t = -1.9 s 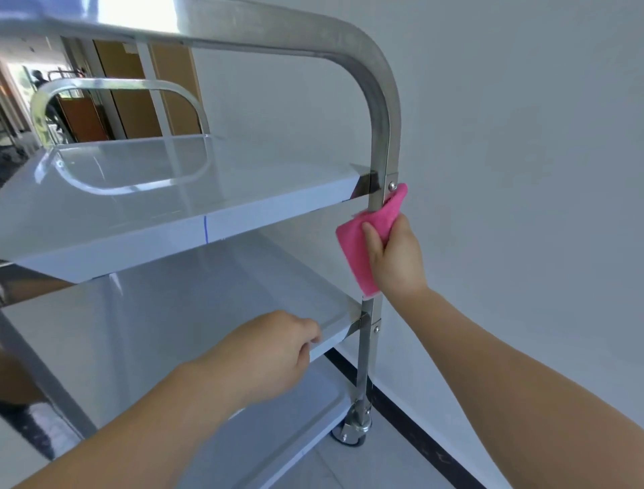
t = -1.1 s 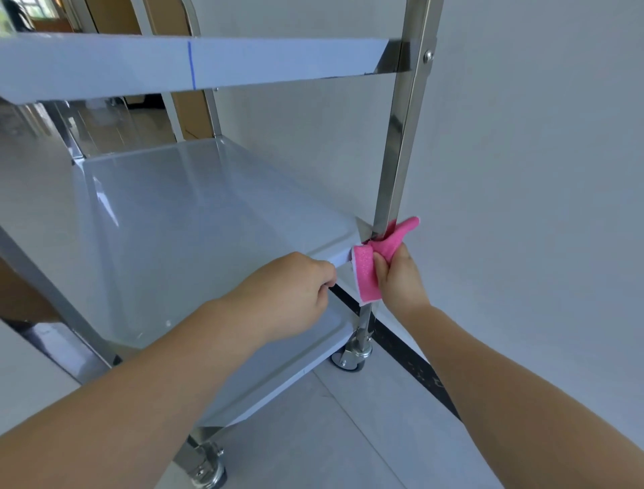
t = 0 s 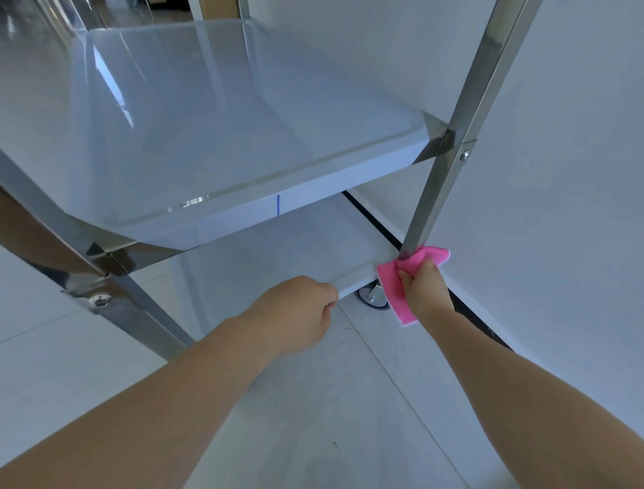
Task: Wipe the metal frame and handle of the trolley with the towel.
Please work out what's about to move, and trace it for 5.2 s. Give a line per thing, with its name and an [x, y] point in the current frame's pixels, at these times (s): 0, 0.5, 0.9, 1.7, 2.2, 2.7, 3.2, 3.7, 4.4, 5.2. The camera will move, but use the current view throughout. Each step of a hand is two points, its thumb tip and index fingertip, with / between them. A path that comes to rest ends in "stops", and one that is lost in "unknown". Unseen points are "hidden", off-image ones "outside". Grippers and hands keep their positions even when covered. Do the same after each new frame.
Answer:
pink towel: [401, 277] [623, 173] hidden hidden hidden outside outside outside outside outside
left hand: [325, 299]/[332, 300] outside/[626, 102] unknown
right hand: [405, 274]/[396, 274] [602, 184]/[606, 212] unknown

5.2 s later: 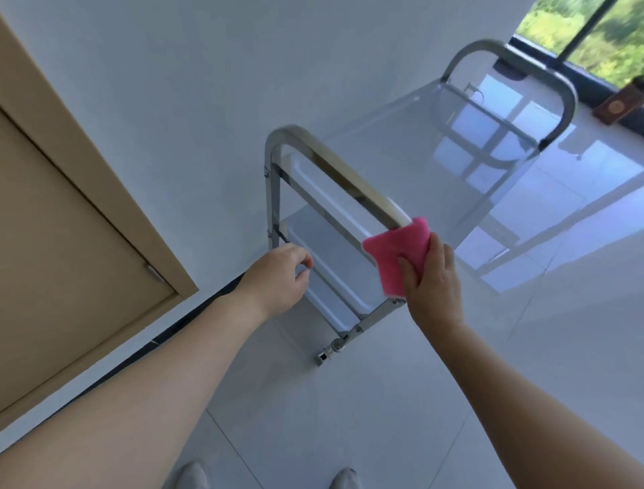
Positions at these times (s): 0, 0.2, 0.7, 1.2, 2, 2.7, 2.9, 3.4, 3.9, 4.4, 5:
pink towel: [396, 253] [402, 271] [391, 291] [380, 299] [358, 330] [340, 339] [338, 342] [301, 338] [263, 289] [239, 161] [274, 147]
left hand: [306, 264]/[310, 262] [308, 290]/[311, 287] [321, 310]/[324, 306] [312, 320]/[316, 318] [306, 319]/[310, 319] [301, 325]/[304, 325] [297, 327]/[301, 326] [290, 345]/[300, 311] [261, 286]/[260, 285] [245, 160]/[236, 161] [283, 162]/[277, 145]
right hand: [403, 255]/[424, 234] [404, 275]/[436, 259] [386, 298]/[423, 297] [381, 309]/[399, 298] [356, 334]/[370, 324] [340, 337]/[348, 327] [338, 341]/[339, 336] [303, 339]/[302, 341] [280, 306]/[281, 296] [272, 272]/[269, 267] [285, 268]/[281, 268]

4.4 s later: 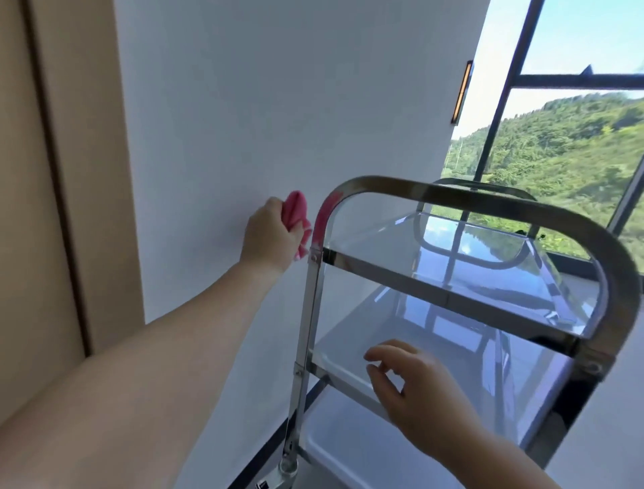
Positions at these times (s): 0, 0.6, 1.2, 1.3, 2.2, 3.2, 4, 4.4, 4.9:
pink towel: [296, 220] [326, 216] [308, 263] [315, 269] [306, 341] [299, 397] [284, 436] [233, 326] outside
left hand: [303, 218]/[292, 220] [341, 225]/[324, 220] [317, 266]/[308, 253] [329, 274]/[318, 252] [309, 346]/[302, 330] [304, 402]/[294, 383] [292, 437]/[289, 438] [231, 309]/[235, 310] outside
right hand: [367, 368]/[357, 362] [378, 366]/[370, 369] [370, 385]/[362, 390] [366, 388]/[359, 394] [355, 433]/[349, 435] [345, 455]/[340, 460] [333, 472]/[329, 477] [249, 325]/[241, 311] outside

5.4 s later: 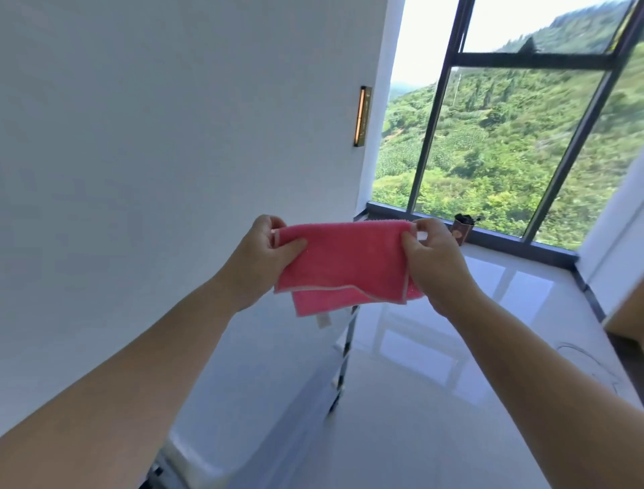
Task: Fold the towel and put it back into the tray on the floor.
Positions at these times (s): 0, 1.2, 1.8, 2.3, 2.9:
pink towel: [347, 262] [430, 190] [369, 231] [343, 297] [336, 318]
left hand: [305, 239]/[292, 234] [418, 176]/[420, 177] [358, 233]/[356, 226] [341, 304]/[329, 299] [334, 324]/[325, 323]
right hand: [407, 224]/[405, 227] [444, 185]/[446, 187] [376, 223]/[371, 222] [350, 291]/[341, 286] [342, 311]/[335, 309]

